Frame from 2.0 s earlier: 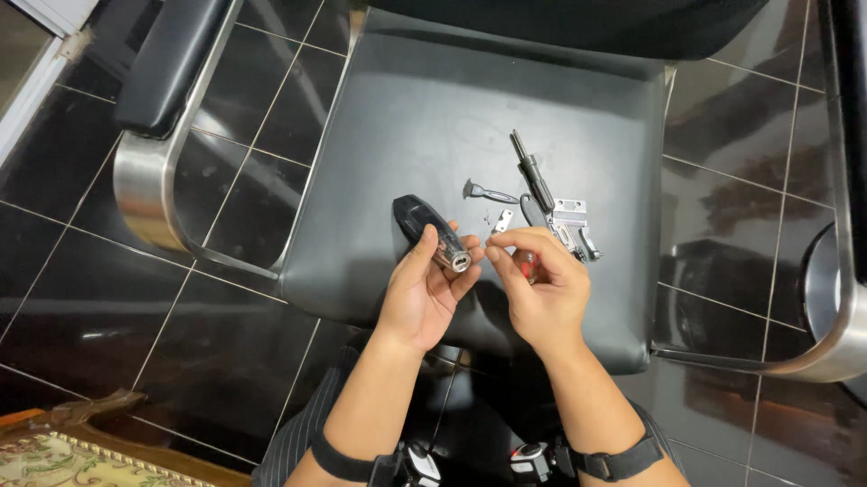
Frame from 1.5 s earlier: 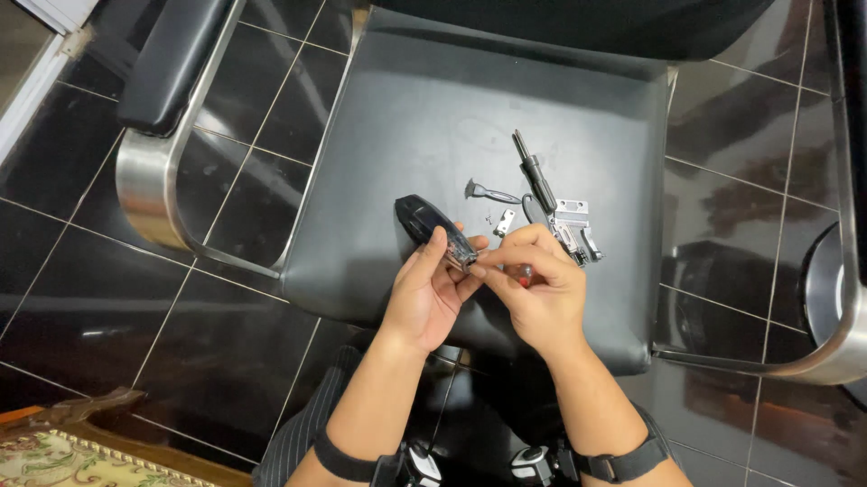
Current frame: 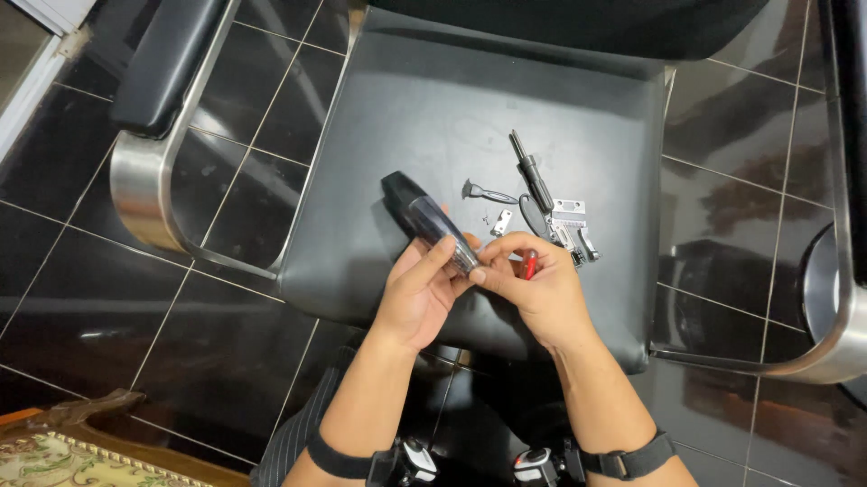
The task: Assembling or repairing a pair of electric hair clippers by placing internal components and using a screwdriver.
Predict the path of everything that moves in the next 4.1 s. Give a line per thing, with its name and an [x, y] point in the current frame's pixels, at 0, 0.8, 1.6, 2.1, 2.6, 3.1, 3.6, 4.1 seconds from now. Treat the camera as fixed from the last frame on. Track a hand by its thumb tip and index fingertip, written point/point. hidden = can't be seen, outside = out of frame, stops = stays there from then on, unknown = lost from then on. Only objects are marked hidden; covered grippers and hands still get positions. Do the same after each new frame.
red-handled screwdriver: [530, 268] [538, 277] [541, 249] [539, 248] [541, 248] stops
left hand: [444, 241]/[452, 211] [436, 237]/[454, 234] [430, 233]/[445, 230] [432, 232]/[446, 228] [448, 240]/[447, 225] stops
right hand: [474, 275]/[482, 259] [540, 235]/[512, 246] [630, 233]/[580, 240] [620, 232]/[575, 239] stops

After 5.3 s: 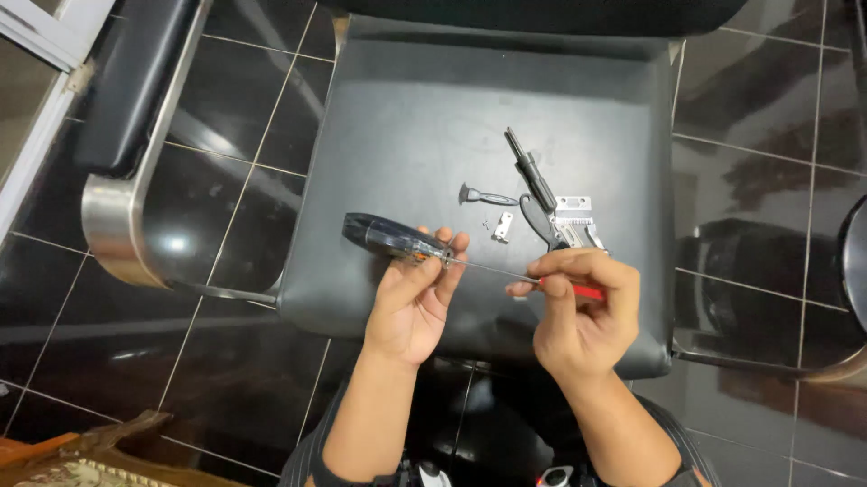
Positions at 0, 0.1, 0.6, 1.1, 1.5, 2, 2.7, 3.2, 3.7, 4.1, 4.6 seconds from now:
right hand: [557, 272]/[575, 260] [556, 284]/[567, 266] [552, 284]/[561, 271] [543, 268]/[551, 271] [555, 276]/[560, 266] [562, 281]/[561, 268] [561, 271]/[558, 259] [569, 277]/[556, 269] [566, 261]/[552, 264] [562, 260]/[557, 260] [567, 274]/[560, 264]

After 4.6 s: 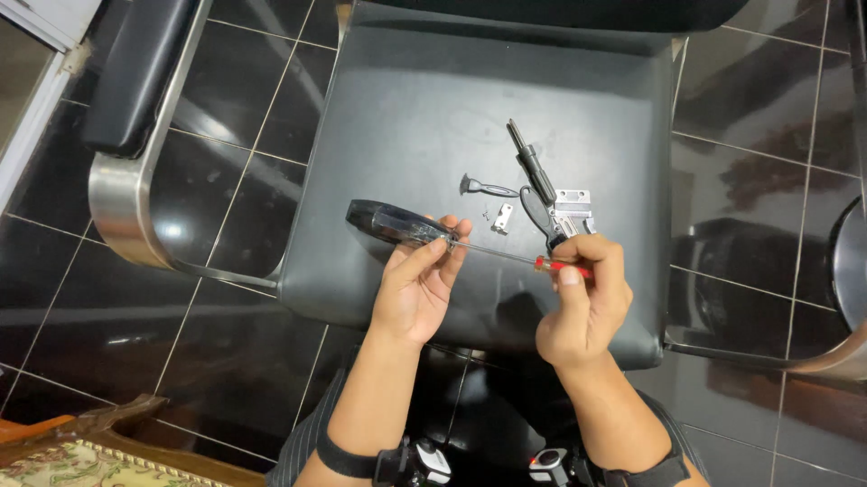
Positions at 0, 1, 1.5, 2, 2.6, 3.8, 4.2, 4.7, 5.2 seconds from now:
right hand: [572, 263]/[565, 253] [568, 245]/[564, 248] [566, 250]/[558, 246] [568, 254]/[559, 246] [560, 243]/[557, 245] [559, 264]/[559, 244] [560, 251]/[561, 244] [560, 255]/[558, 246] [561, 248]/[558, 247]

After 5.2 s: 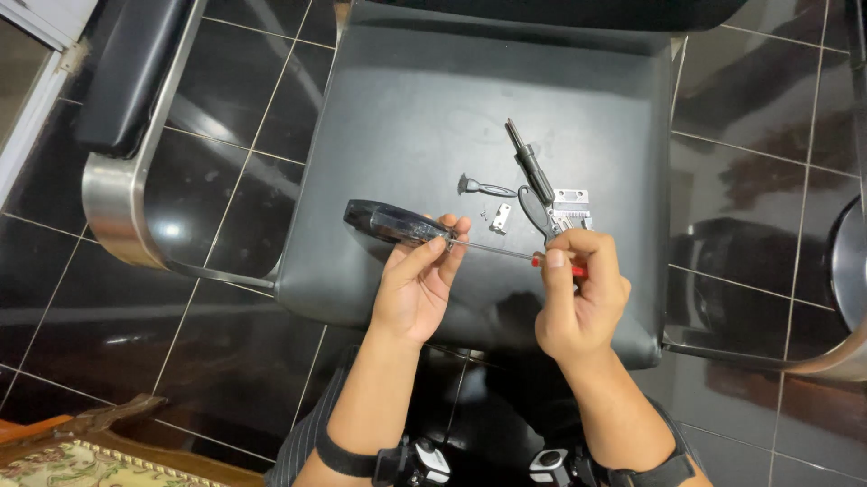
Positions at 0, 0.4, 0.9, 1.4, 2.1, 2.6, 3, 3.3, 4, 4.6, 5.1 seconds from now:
left hand: [440, 240]/[434, 223] [438, 240]/[434, 222] [412, 224]/[427, 224] stops
right hand: [559, 247]/[556, 246] [558, 241]/[555, 248] [550, 259]/[553, 253] [553, 253]/[552, 251] [555, 248]/[551, 252] [539, 261]/[548, 254] [543, 256]/[549, 252] [550, 249]/[552, 253] [553, 244]/[552, 247] [543, 253]/[547, 251] [551, 245]/[550, 248]

